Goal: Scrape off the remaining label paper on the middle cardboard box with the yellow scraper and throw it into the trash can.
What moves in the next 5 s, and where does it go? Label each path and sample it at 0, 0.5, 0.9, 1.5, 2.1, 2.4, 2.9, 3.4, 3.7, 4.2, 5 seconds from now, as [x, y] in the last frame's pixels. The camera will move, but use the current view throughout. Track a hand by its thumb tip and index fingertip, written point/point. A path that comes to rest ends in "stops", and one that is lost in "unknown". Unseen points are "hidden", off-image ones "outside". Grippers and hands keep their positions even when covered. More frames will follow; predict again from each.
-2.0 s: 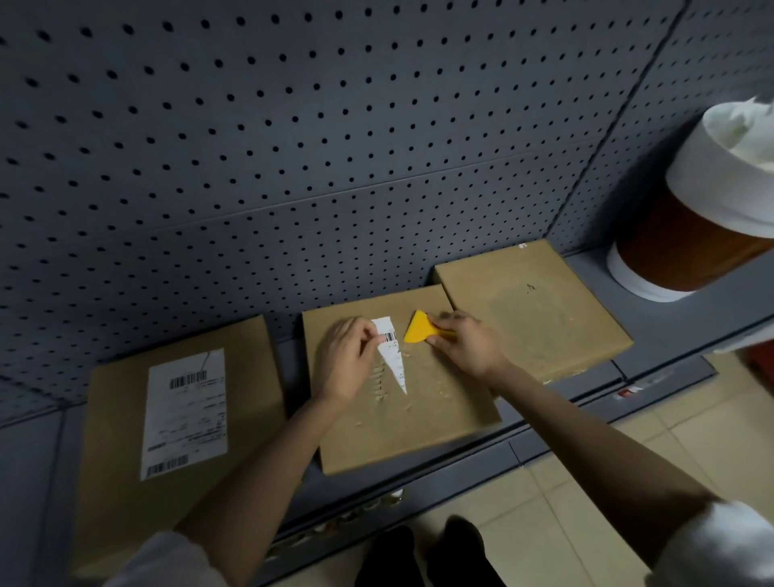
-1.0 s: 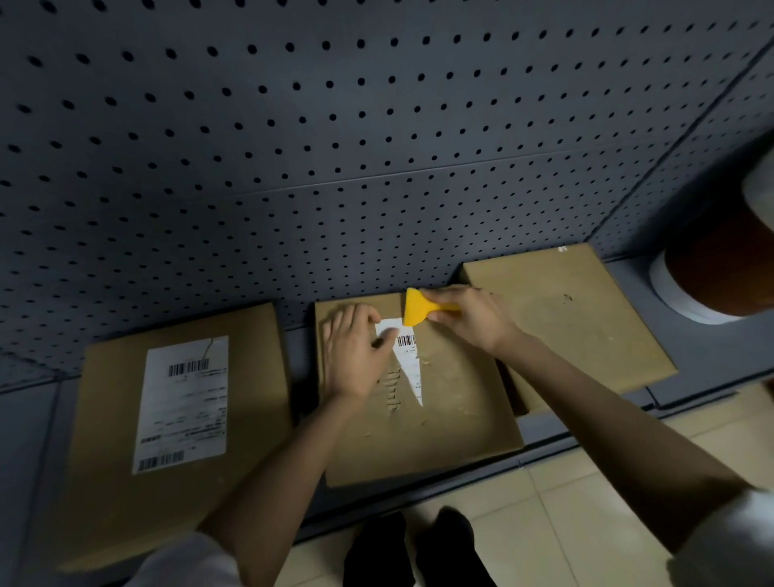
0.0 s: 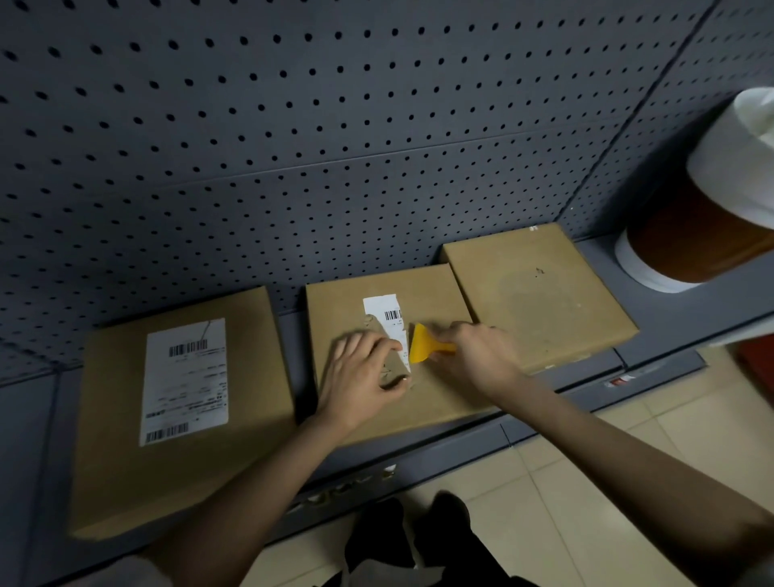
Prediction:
yellow plastic scraper: [424, 345] [428, 317] [382, 282] [359, 298] [365, 301] [364, 303] [367, 302] [374, 299] [390, 293] [388, 295] [392, 303]
torn triangular white label remnant: [392, 323] [392, 323] [392, 323] [392, 323] [392, 323] [392, 323] [392, 323] [392, 323] [392, 323] [405, 346] [423, 278]
left hand: [407, 377]/[396, 349] [384, 354]/[371, 330] [368, 318]/[351, 301] [371, 333]/[352, 317] [375, 333]/[352, 327] [377, 334]/[356, 324] [381, 333]/[358, 324] [381, 332]/[364, 323] [368, 323]/[373, 325] [373, 324]/[379, 328] [391, 259]/[389, 262]
right hand: [432, 349]/[428, 326] [438, 324]/[430, 295] [388, 283]/[385, 266] [362, 298]/[350, 285] [367, 301]/[355, 287] [367, 302]/[355, 289] [370, 304]/[362, 292] [380, 306]/[378, 301] [394, 297]/[393, 293] [391, 295]/[391, 284] [396, 298]/[402, 284]

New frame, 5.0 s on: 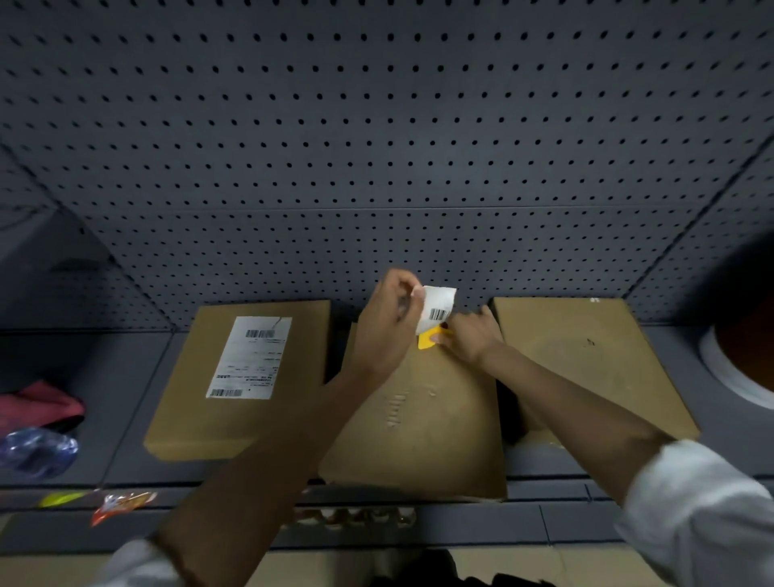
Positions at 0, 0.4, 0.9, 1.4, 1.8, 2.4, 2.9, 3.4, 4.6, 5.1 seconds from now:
yellow plastic scraper: [429, 338] [441, 348] [455, 375] [465, 389] [592, 377] outside [714, 357] [672, 380] outside outside
torn triangular white label remnant: [435, 307] [391, 344] [406, 383] [417, 365] [536, 351] [638, 418] [638, 418] [642, 403] hidden hidden
left hand: [422, 290]/[419, 292] [400, 369]/[383, 327] [400, 389]/[392, 393] [411, 399]/[407, 388] [550, 325]/[523, 353] [739, 339]/[738, 331] [644, 379]/[652, 369] [644, 410]/[635, 385] outside outside
right hand: [434, 333]/[443, 324] [443, 351]/[454, 348] [457, 377]/[465, 369] [468, 392]/[476, 385] [595, 381]/[604, 370] outside [723, 362]/[720, 354] [680, 382]/[677, 378] outside outside

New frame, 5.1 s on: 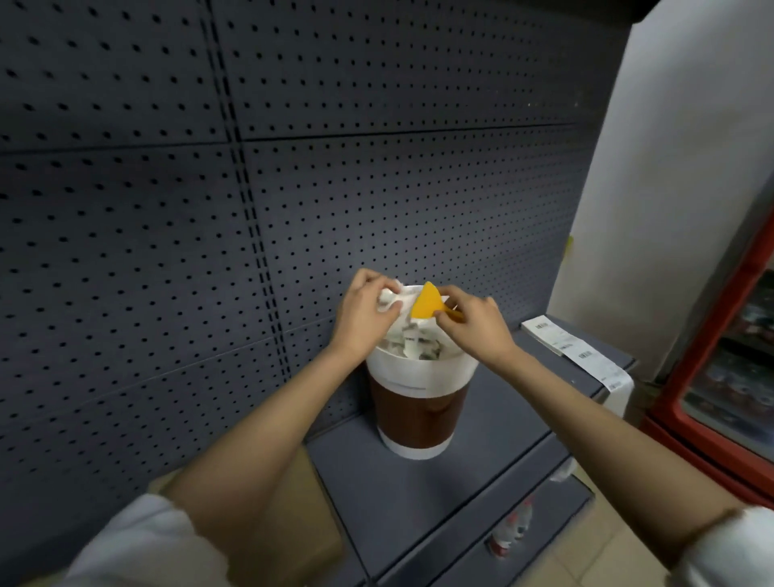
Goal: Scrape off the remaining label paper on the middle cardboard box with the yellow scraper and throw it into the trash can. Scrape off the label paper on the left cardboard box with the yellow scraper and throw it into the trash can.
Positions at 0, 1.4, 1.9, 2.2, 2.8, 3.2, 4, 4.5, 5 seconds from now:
yellow plastic scraper: [428, 303] [435, 267] [150, 378] outside outside outside outside stops
left hand: [399, 301]/[398, 293] [370, 310]/[371, 295] [52, 436]/[51, 417] outside outside outside outside outside outside
right hand: [438, 309]/[433, 292] [449, 274]/[445, 263] [158, 389]/[159, 361] outside outside outside outside outside outside

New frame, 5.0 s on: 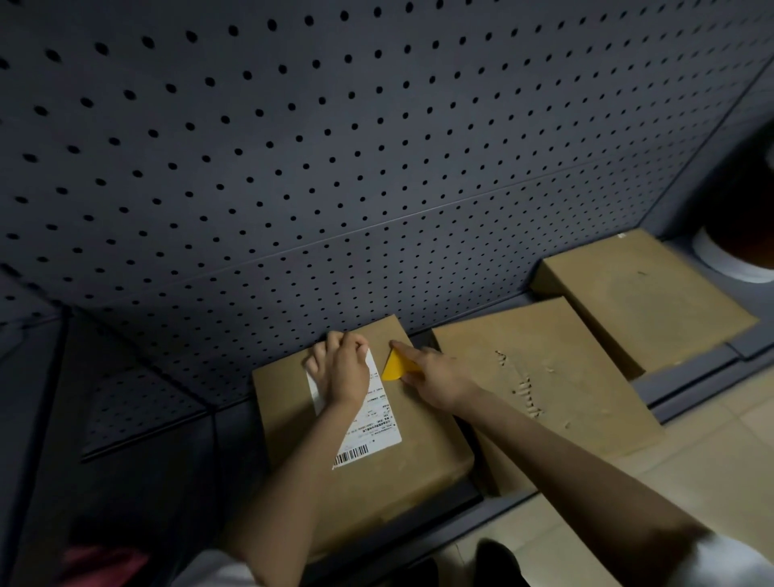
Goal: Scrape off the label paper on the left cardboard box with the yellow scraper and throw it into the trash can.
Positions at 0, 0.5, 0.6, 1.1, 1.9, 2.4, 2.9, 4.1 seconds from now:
yellow plastic scraper: [397, 367] [396, 367] [397, 366] [393, 365] [397, 392] [396, 427] [393, 426] [400, 418]
white rectangular shipping label: [369, 414] [369, 414] [369, 414] [359, 405] [345, 418] [340, 405] [340, 405] [335, 391]
left hand: [360, 347]/[364, 351] [358, 356]/[358, 357] [359, 354]/[360, 360] [390, 404]/[369, 389] [320, 457]/[325, 406] [377, 460]/[361, 431] [381, 447]/[366, 433] [328, 393]/[322, 386]
right hand: [404, 370]/[394, 333] [404, 373]/[395, 333] [404, 373]/[394, 333] [406, 371]/[392, 333] [405, 398]/[384, 356] [401, 437]/[383, 393] [396, 439]/[379, 396] [404, 426]/[389, 382]

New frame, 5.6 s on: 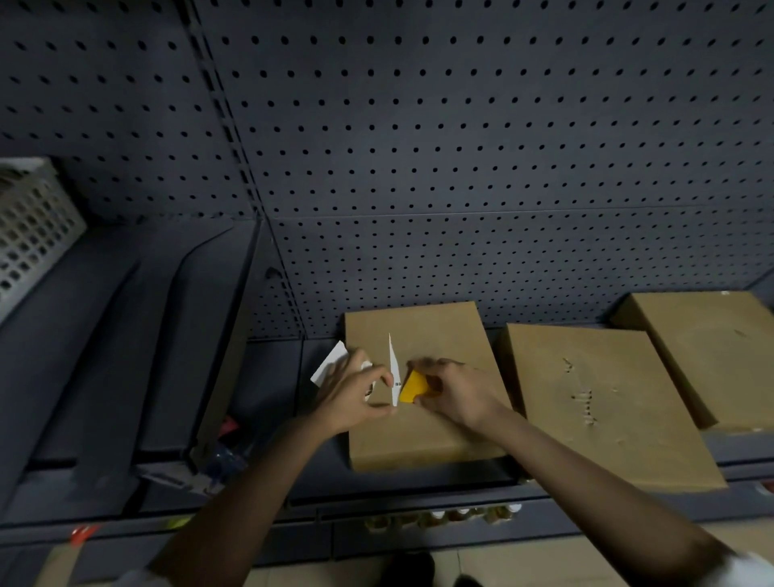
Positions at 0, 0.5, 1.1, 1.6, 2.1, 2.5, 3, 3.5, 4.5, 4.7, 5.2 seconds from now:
yellow plastic scraper: [414, 386] [435, 368] [434, 371] [428, 375] [430, 376] [429, 375] [417, 372] [410, 372] [400, 327] [400, 330] [422, 329]
white rectangular shipping label: [331, 363] [331, 364] [339, 354] [332, 362] [333, 364] [367, 307] [374, 365] [381, 377] [360, 352] [365, 353] [382, 343]
left hand: [396, 409]/[390, 385] [397, 403]/[390, 384] [391, 395]/[385, 379] [390, 386]/[389, 383] [394, 389]/[391, 390] [374, 303]/[376, 297] [373, 372]/[367, 374] [392, 393]/[374, 377] [365, 361]/[369, 339] [388, 359]/[377, 330] [397, 345]/[389, 341]
right hand: [415, 394]/[410, 355] [436, 376]/[435, 338] [433, 381]/[434, 343] [430, 385]/[428, 345] [430, 386]/[429, 349] [429, 386]/[428, 349] [418, 381]/[413, 342] [409, 384]/[406, 346] [407, 331]/[401, 299] [404, 337]/[397, 303] [423, 339]/[418, 305]

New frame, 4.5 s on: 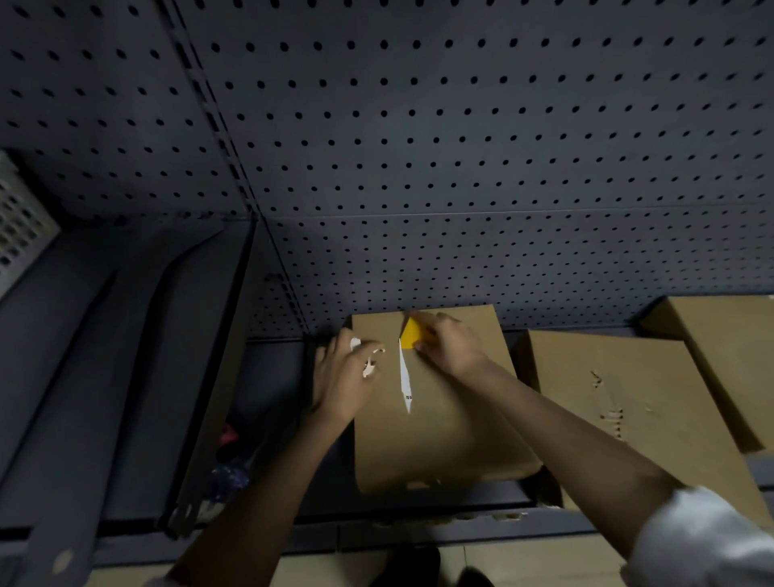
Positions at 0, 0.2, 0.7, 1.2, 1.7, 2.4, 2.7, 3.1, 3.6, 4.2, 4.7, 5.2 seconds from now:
yellow plastic scraper: [411, 334] [411, 338] [436, 337] [427, 353] [432, 389] [701, 358] outside outside outside outside outside outside
white rectangular shipping label: [368, 362] [373, 363] [392, 352] [380, 365] [412, 415] [748, 377] outside outside hidden hidden hidden hidden
left hand: [373, 371]/[378, 347] [398, 370]/[386, 336] [408, 354]/[399, 348] [393, 362]/[385, 364] [396, 358]/[392, 371] outside/[721, 353] outside outside outside outside outside outside
right hand: [419, 338]/[413, 303] [416, 345]/[409, 308] [437, 349]/[432, 311] [430, 363]/[422, 321] [440, 403]/[421, 354] [717, 379]/[719, 321] outside outside outside outside outside outside

